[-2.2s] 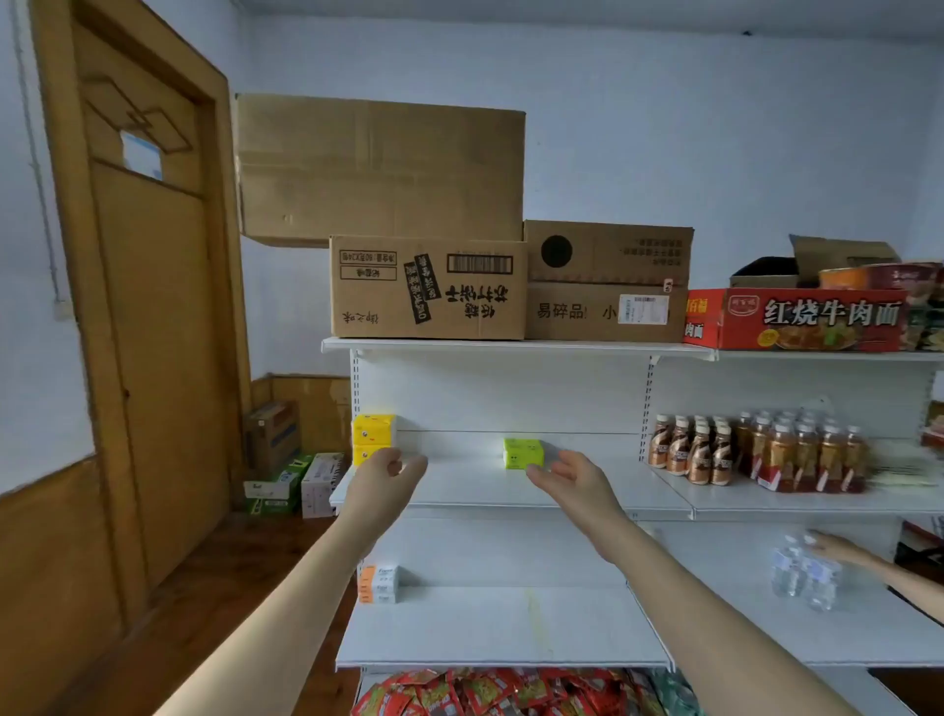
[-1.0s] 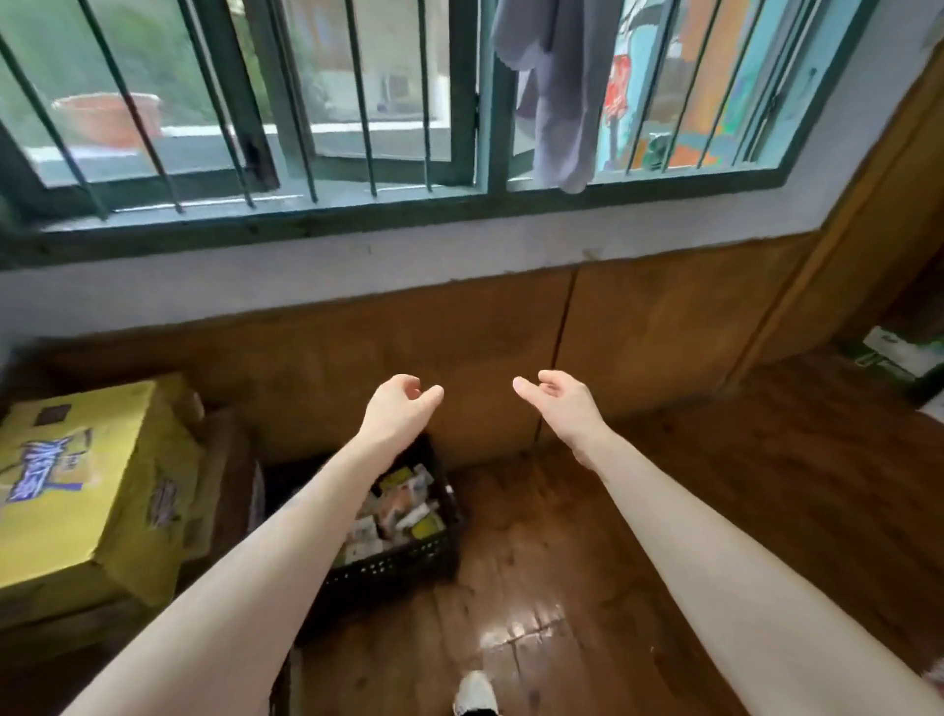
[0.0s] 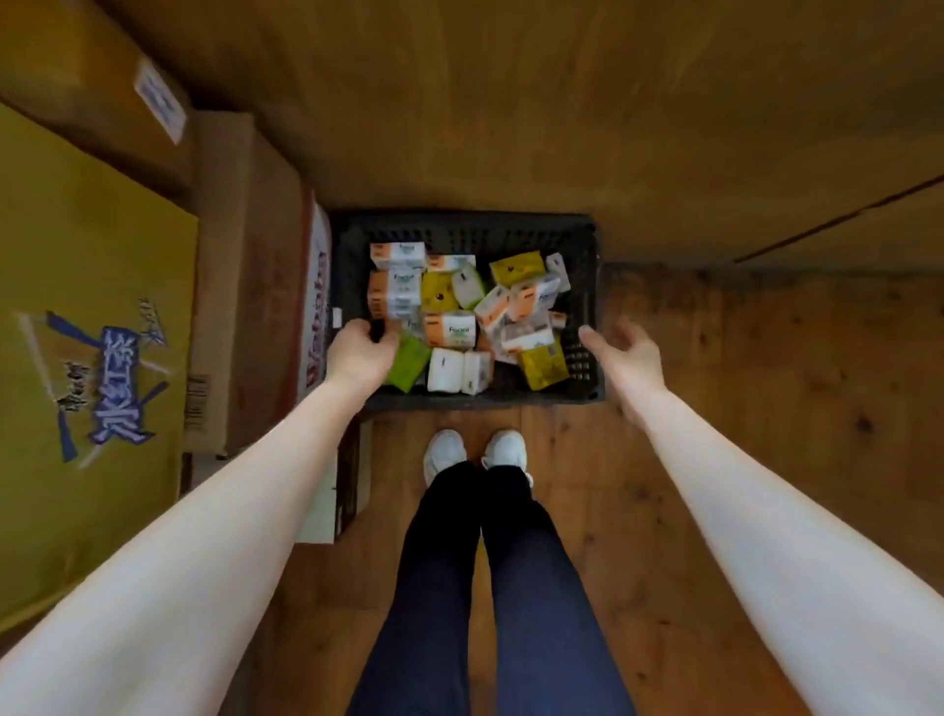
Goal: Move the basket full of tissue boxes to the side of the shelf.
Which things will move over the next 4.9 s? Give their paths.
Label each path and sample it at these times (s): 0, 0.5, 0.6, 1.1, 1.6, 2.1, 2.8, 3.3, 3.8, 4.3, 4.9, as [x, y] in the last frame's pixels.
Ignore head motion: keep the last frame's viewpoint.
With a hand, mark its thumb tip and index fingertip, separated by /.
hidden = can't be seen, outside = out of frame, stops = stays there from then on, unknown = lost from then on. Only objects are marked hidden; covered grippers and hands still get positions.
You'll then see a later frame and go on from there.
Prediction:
gray plastic basket: [466, 310] [469, 311] [472, 314] [471, 316] [508, 348] [588, 418] outside outside outside outside [813, 667]
left hand: [394, 324]/[375, 325] [369, 338]/[351, 334] [366, 340]/[341, 336] [338, 339]/[331, 330] [350, 350]/[343, 338] [392, 397]/[380, 369] outside outside outside outside [746, 699]/[725, 682]
right hand: [585, 326]/[610, 323] [570, 312]/[583, 315] [569, 311]/[588, 314] [598, 325]/[606, 320] [680, 381]/[685, 375] [876, 616]/[857, 595] outside outside outside outside outside

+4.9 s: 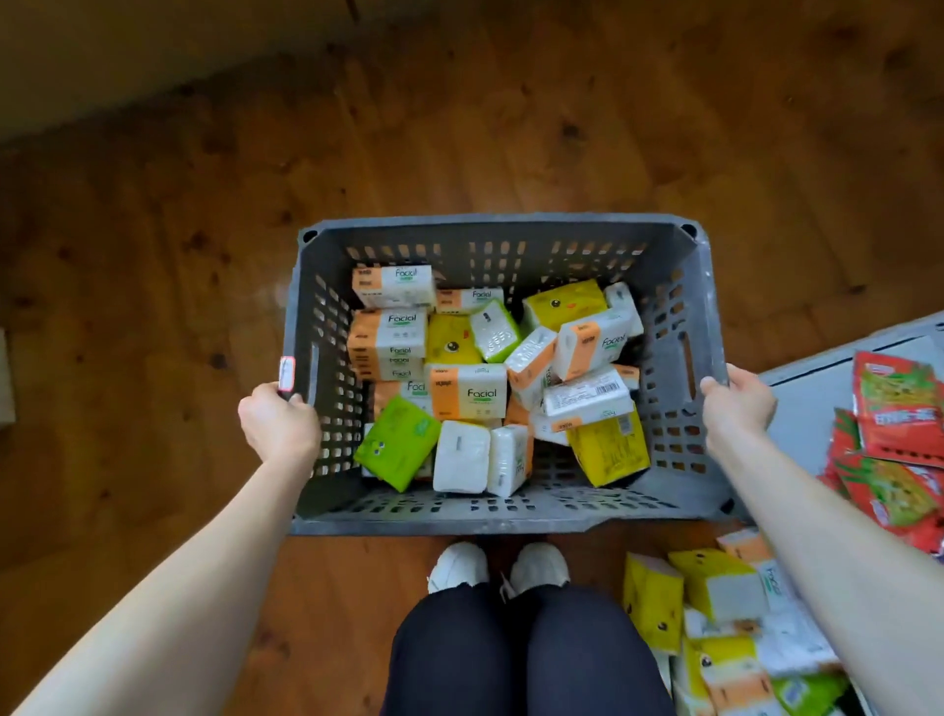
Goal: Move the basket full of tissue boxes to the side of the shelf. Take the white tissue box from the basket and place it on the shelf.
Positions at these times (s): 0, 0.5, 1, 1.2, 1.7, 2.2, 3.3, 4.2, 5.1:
gray plastic basket: [506, 376] [513, 376] [509, 372] [517, 380] [551, 382] [562, 384] [545, 388] stops
white and orange tissue pack: [587, 399] [587, 399] [587, 399] [587, 399] [587, 399] [587, 399] [587, 399] [642, 379] outside
left hand: [295, 394]/[278, 390] [328, 419]/[311, 413] [341, 485]/[321, 462] [341, 490]/[328, 474] [394, 526]/[384, 509] [408, 524]/[392, 508] [665, 553]/[617, 495] [642, 414]/[631, 358] outside
right hand: [710, 380]/[701, 367] [709, 371]/[713, 354] [618, 501]/[610, 515] [570, 488]/[591, 505] [638, 496]/[663, 492] [646, 493]/[671, 492] [923, 626]/[885, 593] [656, 354]/[654, 349] outside

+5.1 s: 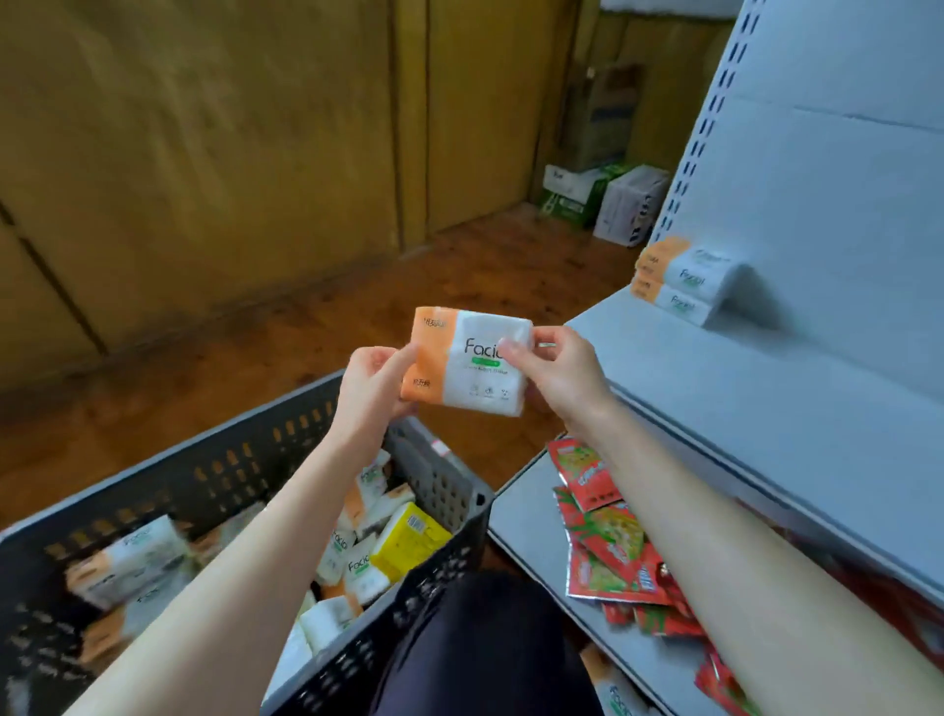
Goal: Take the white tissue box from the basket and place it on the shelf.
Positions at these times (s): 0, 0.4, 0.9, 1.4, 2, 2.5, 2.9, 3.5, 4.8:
white and orange tissue pack: [468, 360] [651, 338] [759, 373] [760, 334] [756, 321] [752, 331] stops
white and orange tissue pack: [364, 487] [364, 487] [364, 487] [364, 487] [364, 487] [364, 487] [364, 487] [343, 480] [750, 336]
left hand: [421, 344]/[425, 366] [603, 314]/[598, 319] [717, 365]/[697, 351] [717, 332]/[719, 337] [714, 325]/[712, 333] [558, 322]/[563, 318] [340, 450]/[341, 448] [326, 472]/[313, 462] [721, 351]/[705, 312]
right hand: [500, 340]/[516, 332] [692, 338]/[693, 340] [763, 407]/[797, 383] [784, 363]/[793, 342] [785, 350]/[796, 325] [592, 317]/[585, 307] [373, 440]/[370, 436] [356, 488]/[355, 469] [790, 353]/[808, 339]

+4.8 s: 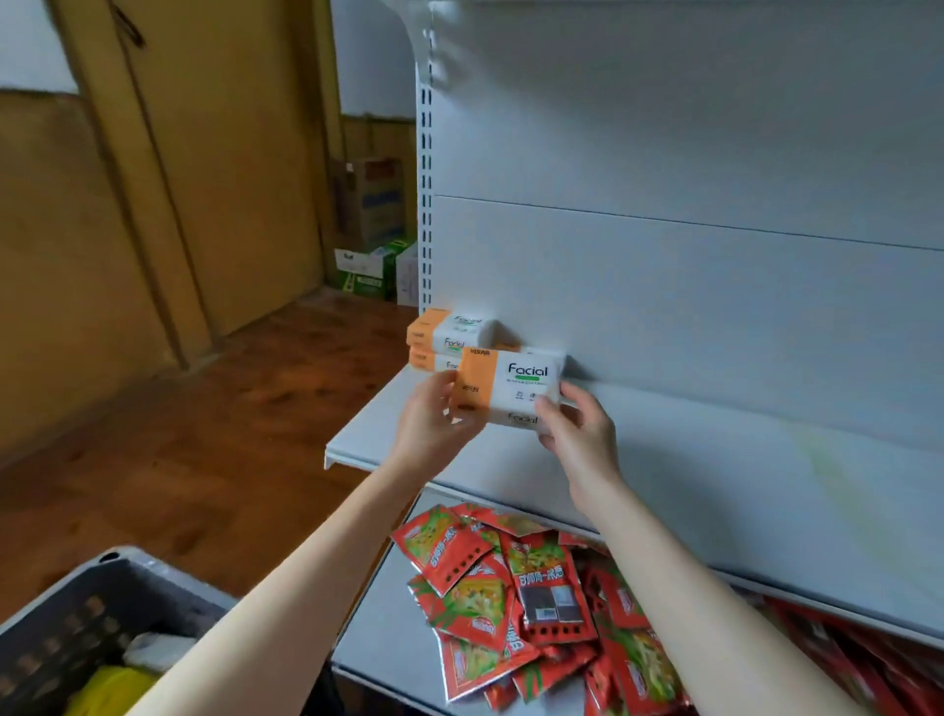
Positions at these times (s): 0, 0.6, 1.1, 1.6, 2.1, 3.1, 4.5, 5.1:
white and orange tissue pack: [509, 387] [522, 351] stops
white and orange tissue pack: outside outside outside outside outside outside [141, 647] [460, 442]
left hand: [485, 411]/[465, 378] [485, 366]/[479, 358] [476, 382]/[484, 359] [437, 353]/[435, 323] [416, 367]/[414, 356] [123, 657]/[136, 647] [102, 637]/[71, 623] [420, 431]/[395, 399]
right hand: [535, 398]/[546, 379] [538, 360]/[548, 352] [546, 380]/[554, 369] [534, 393]/[553, 374] [525, 392]/[549, 372] [151, 648]/[168, 610] [189, 633]/[214, 591] [485, 447]/[491, 430]

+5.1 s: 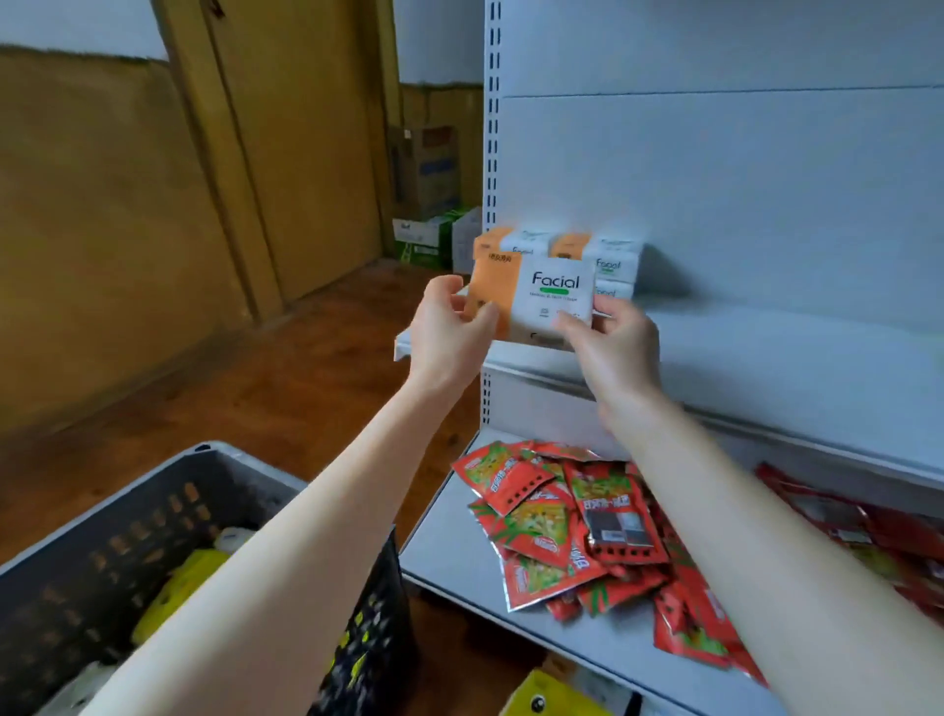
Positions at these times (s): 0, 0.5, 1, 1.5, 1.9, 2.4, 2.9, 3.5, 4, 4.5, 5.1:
white and orange tissue pack: [533, 298] [689, 329] [674, 305] stops
white and orange tissue pack: [256, 610] [256, 610] [256, 610] [256, 610] [256, 610] [256, 610] [247, 607] [217, 572] [266, 456] [515, 354] [697, 273]
left hand: [490, 297]/[463, 273] [645, 329]/[642, 326] [629, 306]/[643, 309] [631, 309]/[635, 303] [543, 293]/[549, 285] [223, 538]/[232, 532] [232, 620]/[229, 602] [220, 572]/[206, 588] [224, 457]/[225, 451] [457, 359]/[455, 363] [660, 280]/[647, 277]
right hand: [557, 316]/[562, 302] [730, 338]/[756, 318] [724, 311]/[722, 298] [717, 305]/[725, 289] [578, 281]/[571, 277] [252, 508]/[250, 500] [264, 582]/[266, 579] [217, 586]/[246, 546] [269, 459]/[285, 434] [535, 342]/[525, 346] [748, 276]/[742, 275]

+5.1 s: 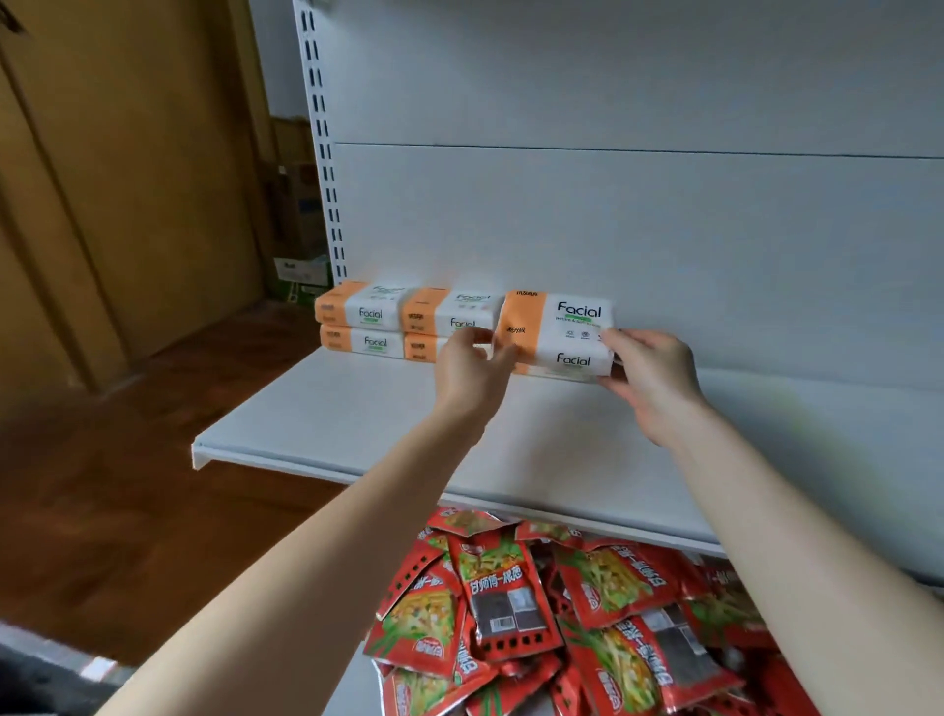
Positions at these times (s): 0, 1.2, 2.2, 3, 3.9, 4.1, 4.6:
white and orange tissue pack: [553, 372] [541, 364] [398, 430] [533, 362] [539, 365] [510, 362] [510, 362]
left hand: [515, 344]/[502, 340] [490, 364]/[508, 365] [58, 541]/[94, 517] [332, 339]/[324, 328] [331, 341]/[324, 334] [322, 342]/[328, 320] [47, 610]/[55, 568]
right hand: [601, 335]/[596, 334] [580, 366]/[592, 356] [65, 548]/[69, 541] [593, 350]/[610, 324] [581, 373]/[576, 351] [501, 350]/[504, 319] [81, 581]/[102, 530]

